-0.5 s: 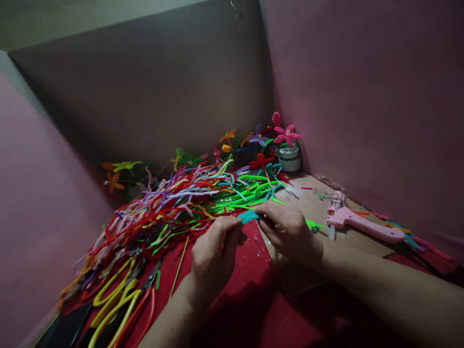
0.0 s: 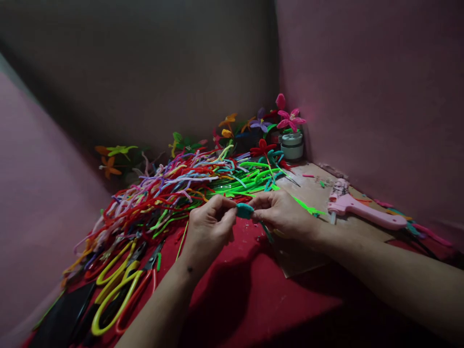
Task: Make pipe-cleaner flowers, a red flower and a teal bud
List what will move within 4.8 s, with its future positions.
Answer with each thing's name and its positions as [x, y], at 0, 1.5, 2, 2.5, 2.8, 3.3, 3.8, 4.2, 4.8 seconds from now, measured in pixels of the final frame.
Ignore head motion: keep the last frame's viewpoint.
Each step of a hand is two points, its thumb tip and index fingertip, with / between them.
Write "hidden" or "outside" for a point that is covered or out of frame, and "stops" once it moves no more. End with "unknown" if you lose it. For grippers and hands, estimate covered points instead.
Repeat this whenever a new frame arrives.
left hand: [237, 210]/[238, 213] [245, 206]/[240, 206] [246, 214]/[244, 215] [251, 213]/[247, 213] [250, 214]/[246, 215] [249, 218]/[244, 219] [250, 214]/[243, 206] [243, 204]/[239, 200] [239, 209]/[242, 210]
right hand: [253, 217]/[246, 215] [250, 218]/[254, 223] [254, 217]/[252, 222] [255, 216]/[252, 223] [255, 219]/[252, 224] [256, 221]/[248, 228] [254, 215]/[256, 221] [254, 220]/[255, 225] [253, 217]/[255, 226]

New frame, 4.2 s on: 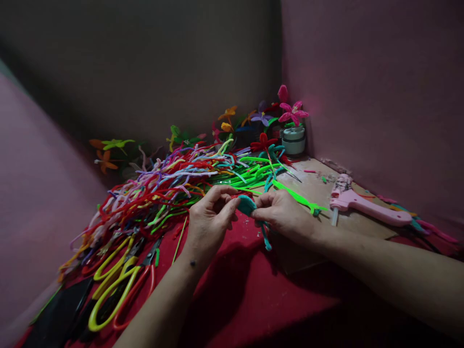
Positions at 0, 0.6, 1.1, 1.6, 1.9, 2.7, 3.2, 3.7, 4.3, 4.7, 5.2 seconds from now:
teal pipe-cleaner petal: [246, 205] [246, 206] [248, 207] [246, 197] [240, 198] [236, 200] [248, 181] [242, 189] [241, 203] [240, 208] [240, 208]
left hand: [243, 200]/[239, 196] [239, 205]/[242, 205] [242, 208]/[245, 211] [236, 206]/[243, 201] [236, 205]/[229, 185] [240, 210]/[245, 215] [244, 201]/[245, 201] [250, 205]/[246, 210] [239, 217]/[232, 224] [229, 205]/[231, 209] [227, 207]/[232, 213]
right hand: [254, 216]/[255, 221] [253, 213]/[255, 222] [255, 213]/[258, 221] [251, 202]/[251, 213] [257, 196]/[251, 196] [258, 200]/[251, 204] [247, 194]/[249, 211] [244, 215]/[251, 222] [269, 179]/[262, 180] [280, 173]/[270, 172] [267, 178]/[267, 181]

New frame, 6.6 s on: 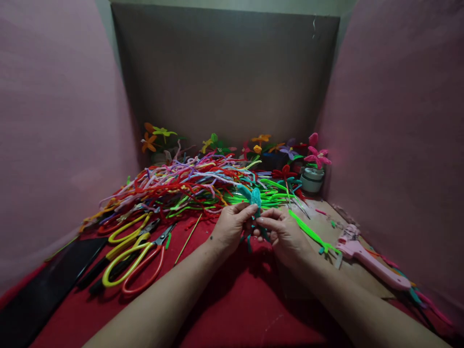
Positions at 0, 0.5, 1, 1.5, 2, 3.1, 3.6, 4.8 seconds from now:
teal pipe-cleaner petal with long stem: [245, 194] [241, 193] [268, 217] [255, 228] [255, 244] [260, 215] [259, 211] [261, 218]
teal pipe-cleaner petal: [256, 197] [269, 198] [285, 191] [270, 196] [271, 198] [274, 195] [281, 200] [280, 202]
left hand: [258, 206]/[258, 214] [254, 204]/[253, 216] [276, 229]/[270, 242] [266, 216]/[267, 234] [261, 222]/[257, 236] [267, 212]/[258, 229] [264, 214]/[261, 217] [272, 223]/[267, 228]
right hand: [258, 220]/[263, 219] [261, 215]/[265, 218] [272, 206]/[273, 202] [268, 210]/[263, 216] [265, 216]/[264, 214] [277, 202]/[268, 211] [267, 213]/[263, 211] [265, 214]/[262, 213]

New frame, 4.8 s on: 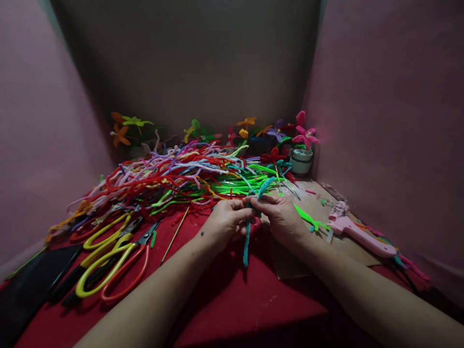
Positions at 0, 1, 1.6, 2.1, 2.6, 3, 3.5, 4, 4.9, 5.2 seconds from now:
teal pipe-cleaner petal with long stem: [249, 205] [243, 193] [241, 193] [238, 193] [238, 192] [240, 192] [232, 188] [233, 188] [236, 191] [237, 191]
teal pipe-cleaner petal: [266, 186] [264, 188] [267, 194] [266, 212] stops
pink hot glue gun: [347, 225] [347, 225] [347, 225] [347, 225] [345, 223] [361, 210] [282, 157] [278, 183] [277, 188] [277, 189]
left hand: [260, 209]/[256, 215] [247, 201]/[247, 205] [245, 203]/[242, 204] [243, 203]/[238, 208] [244, 202]/[237, 208] [246, 202]/[240, 208] [238, 196]/[232, 203] [237, 196]/[234, 201] [239, 200]/[235, 207] [238, 199]/[235, 206]
right hand: [252, 200]/[249, 200] [253, 199]/[252, 202] [269, 200]/[265, 188] [309, 194]/[299, 187] [351, 229]/[346, 222] [351, 223]/[345, 214] [281, 168]/[274, 164] [274, 194]/[271, 205] [274, 199]/[272, 210] [274, 199]/[273, 212]

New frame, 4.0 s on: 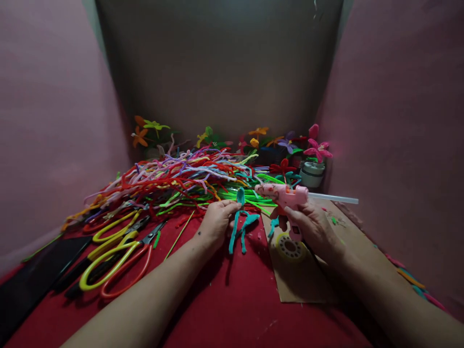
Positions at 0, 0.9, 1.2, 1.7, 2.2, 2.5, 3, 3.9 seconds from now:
pink hot glue gun: [288, 196] [287, 201] [286, 201] [287, 202] [285, 204] [287, 204] [287, 205] [286, 208]
right hand: [283, 206]/[278, 218] [282, 212]/[279, 223] [282, 212]/[280, 226] [283, 212]/[279, 223] [280, 212]/[269, 210] [280, 211]/[268, 203] [280, 211]/[267, 203] [275, 217]/[263, 197]

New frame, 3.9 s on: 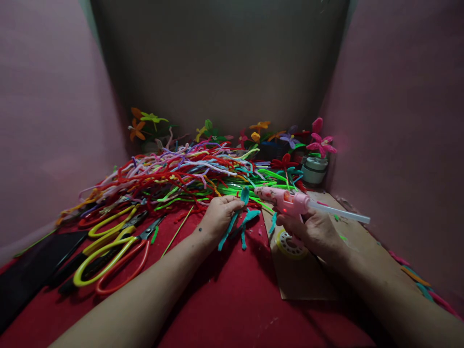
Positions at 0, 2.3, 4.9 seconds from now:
teal pipe-cleaner petal with long stem: [245, 195] [235, 190] [234, 189]
pink hot glue gun: [290, 203] [273, 195] [275, 194]
left hand: [246, 204]/[242, 211] [237, 198]/[232, 204] [235, 198]/[228, 204]
right hand: [276, 213]/[264, 192] [262, 204]/[256, 204] [262, 201]/[252, 187]

